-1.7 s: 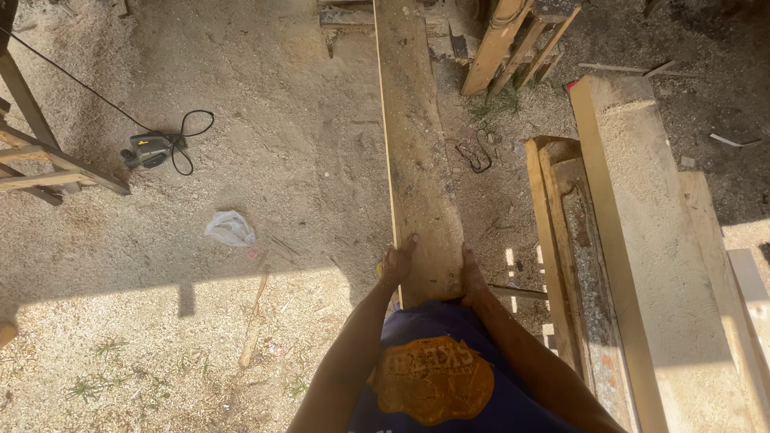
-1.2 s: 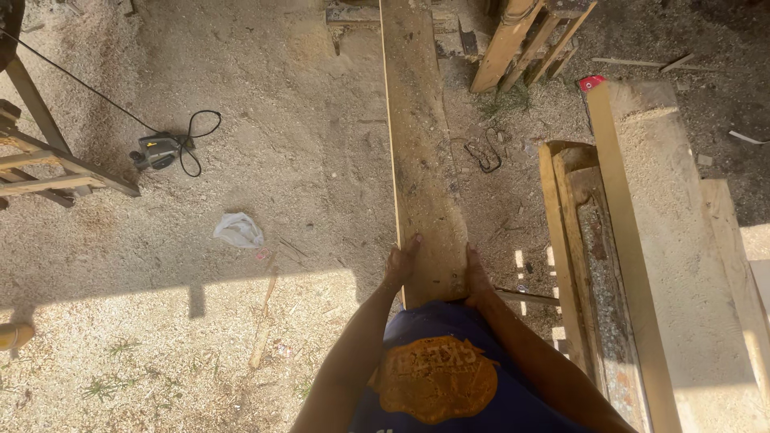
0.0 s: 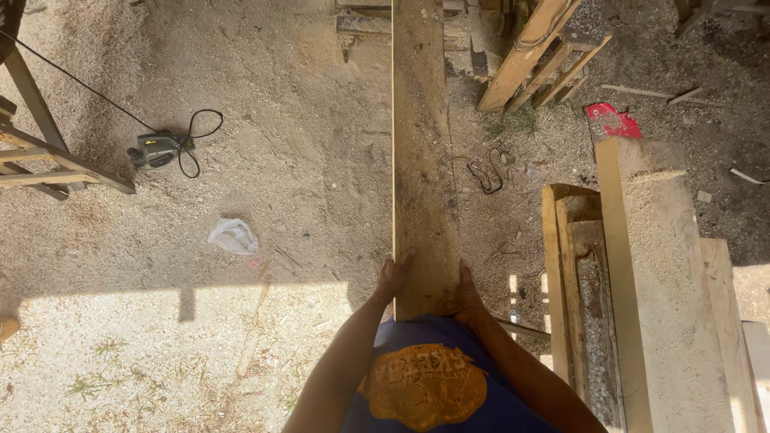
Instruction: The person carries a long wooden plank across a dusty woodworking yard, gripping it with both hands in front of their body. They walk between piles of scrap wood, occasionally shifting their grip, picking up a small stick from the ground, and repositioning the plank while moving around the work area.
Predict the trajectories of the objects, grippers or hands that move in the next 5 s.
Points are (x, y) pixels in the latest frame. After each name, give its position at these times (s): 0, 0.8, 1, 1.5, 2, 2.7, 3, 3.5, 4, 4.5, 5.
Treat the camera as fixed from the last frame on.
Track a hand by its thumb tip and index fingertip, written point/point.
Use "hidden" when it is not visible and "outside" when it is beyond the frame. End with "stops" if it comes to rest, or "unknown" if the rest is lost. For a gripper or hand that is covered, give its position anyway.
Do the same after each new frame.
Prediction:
long wooden plank: (423, 160) (422, 146) (422, 138) (420, 141) (423, 144) (421, 118) (421, 113) (420, 107) (420, 99) (422, 87) (422, 75)
left hand: (416, 253)/(406, 250) (417, 243)/(407, 241) (413, 231)/(395, 249) (411, 237)/(401, 244) (410, 235)/(400, 253) (408, 214)/(397, 234) (408, 214)/(402, 218) (408, 196)/(388, 210) (407, 187)/(396, 209) (409, 177)/(397, 198) (409, 164)/(399, 187)
right hand: (463, 260)/(435, 267) (462, 241)/(431, 260) (461, 236)/(434, 255) (460, 232)/(430, 247) (462, 231)/(431, 240) (461, 211)/(429, 232) (459, 201)/(430, 216) (459, 194)/(430, 211) (458, 184)/(429, 204) (461, 170)/(434, 188) (461, 160)/(435, 180)

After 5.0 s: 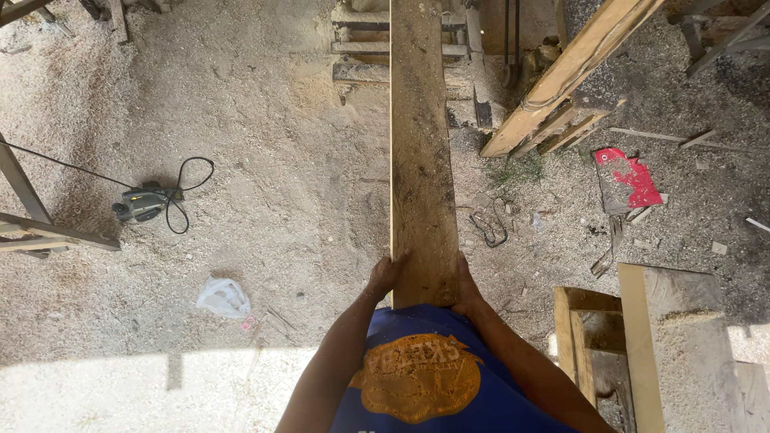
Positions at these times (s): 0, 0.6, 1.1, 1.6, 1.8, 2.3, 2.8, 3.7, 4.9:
long wooden plank: (421, 154) (422, 144) (421, 134) (422, 122) (422, 118) (421, 112) (421, 110) (420, 107) (421, 78)
left hand: (407, 251)/(397, 268) (410, 242)/(397, 259) (409, 232)/(397, 249) (408, 216)/(396, 235) (409, 212)/(398, 231) (407, 203)/(397, 222) (409, 193)/(401, 216) (407, 196)/(397, 218) (409, 164)/(400, 186)
right hand: (464, 253)/(436, 262) (463, 241)/(436, 253) (462, 231)/(436, 244) (461, 213)/(434, 231) (463, 209)/(434, 226) (462, 200)/(433, 218) (460, 187)/(425, 205) (459, 189)/(426, 206) (460, 158)/(431, 183)

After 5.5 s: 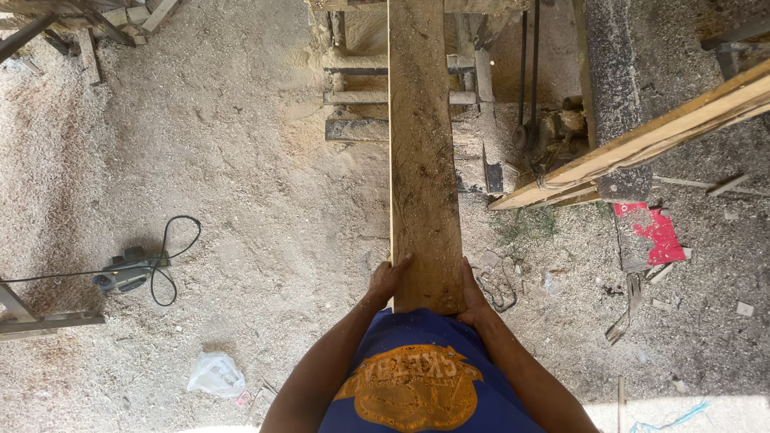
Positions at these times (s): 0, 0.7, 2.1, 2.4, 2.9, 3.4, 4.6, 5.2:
long wooden plank: (422, 156) (420, 125) (421, 81) (422, 77) (421, 67) (423, 80) (420, 32) (419, 15)
left hand: (409, 256)/(399, 271) (408, 229)/(397, 246) (408, 186)/(396, 206) (408, 178)/(398, 200) (408, 163)/(402, 185) (408, 169)/(400, 190) (405, 128)/(395, 151) (406, 110)/(398, 134)
right hand: (467, 258)/(440, 268) (465, 229)/(436, 240) (464, 185)/(435, 200) (464, 175)/(434, 193) (463, 157)/(433, 179) (465, 164)/(430, 184) (459, 120)/(428, 141) (459, 103)/(434, 130)

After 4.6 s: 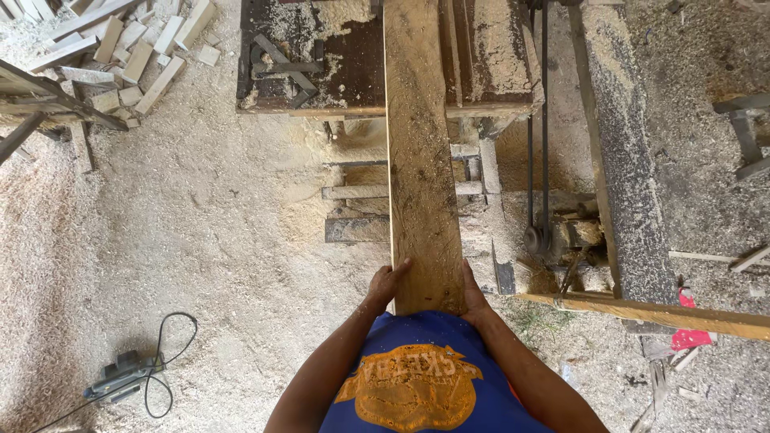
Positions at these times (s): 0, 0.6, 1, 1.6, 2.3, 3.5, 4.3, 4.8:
long wooden plank: (420, 158) (419, 139) (418, 124) (418, 114) (418, 102) (555, 136) stops
left hand: (408, 261)/(398, 273) (408, 241)/(400, 256) (408, 230)/(396, 244) (407, 216)/(399, 233) (407, 196)/(395, 214) (231, 127)/(235, 137) outside outside
right hand: (465, 258)/(433, 267) (465, 239)/(439, 253) (465, 227)/(441, 238) (465, 211)/(439, 226) (463, 191)/(455, 212) (257, 128)/(277, 129) outside outside

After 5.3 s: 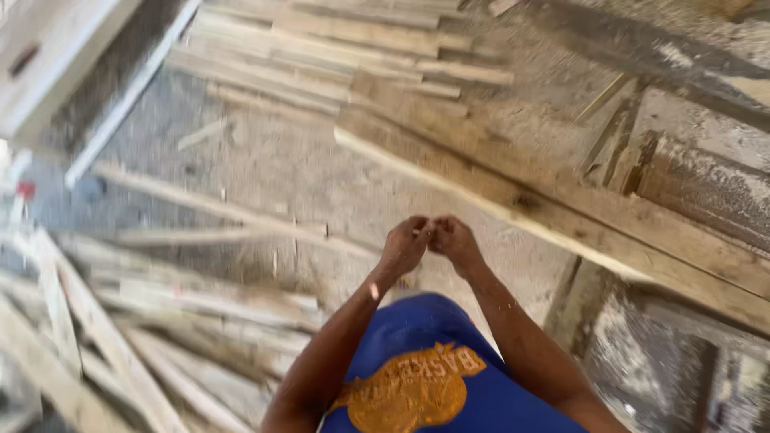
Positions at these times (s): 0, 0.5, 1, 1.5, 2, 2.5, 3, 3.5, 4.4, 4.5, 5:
long wooden plank: (565, 210) (531, 188) (514, 196) (484, 186) (478, 182) (473, 175) (465, 168) (457, 161) (446, 150) (443, 149) (434, 139)
left hand: (430, 227)/(427, 221) (415, 151)/(415, 148) (420, 154)/(443, 124) (428, 148)/(439, 146) (436, 137)/(429, 155) (415, 138)/(423, 135) (402, 137)/(414, 132) (388, 132)/(404, 127) (369, 126)/(393, 117) (366, 124)/(390, 116) (354, 114)/(381, 107)
right hand: (433, 222)/(431, 225) (433, 182)/(444, 210) (437, 187)/(422, 211) (432, 195)/(407, 214) (425, 189)/(420, 222) (417, 184)/(402, 217) (403, 172)/(405, 208) (396, 172)/(383, 205) (383, 160)/(380, 191) (379, 161)/(376, 192) (364, 153)/(347, 166)

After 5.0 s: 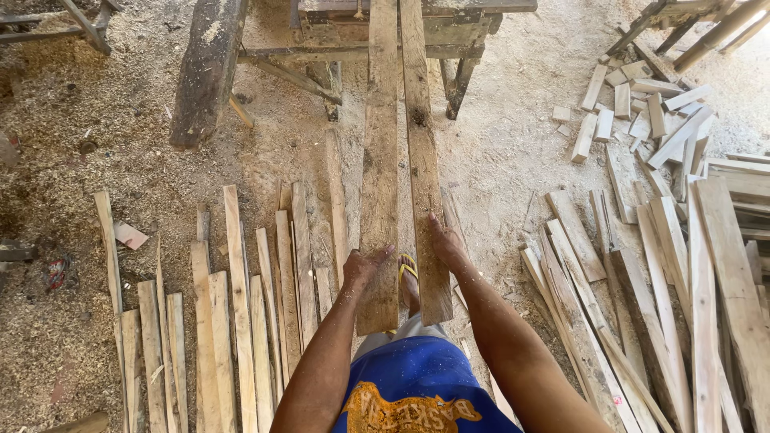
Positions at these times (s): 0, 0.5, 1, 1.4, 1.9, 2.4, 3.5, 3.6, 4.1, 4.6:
long wooden plank: (389, 156) (388, 168) (390, 179) (388, 181) (389, 193) (391, 210) (390, 226) (390, 229) (391, 239) (389, 261)
left hand: (397, 246)/(354, 250) (396, 259)/(355, 262) (395, 267)/(363, 264) (396, 281)/(357, 280) (398, 291)/(355, 289) (400, 306)/(355, 297) (403, 327)/(357, 316) (405, 333)/(360, 313) (402, 346)/(356, 333) (400, 360)/(356, 348)
right hand: (432, 212)/(435, 245) (430, 224)/(440, 243) (435, 233)/(442, 252) (435, 244)/(451, 257) (436, 258)/(439, 251) (439, 266)/(441, 269) (441, 286)/(441, 286) (441, 291)/(440, 283) (442, 306)/(450, 314) (443, 322)/(443, 311)

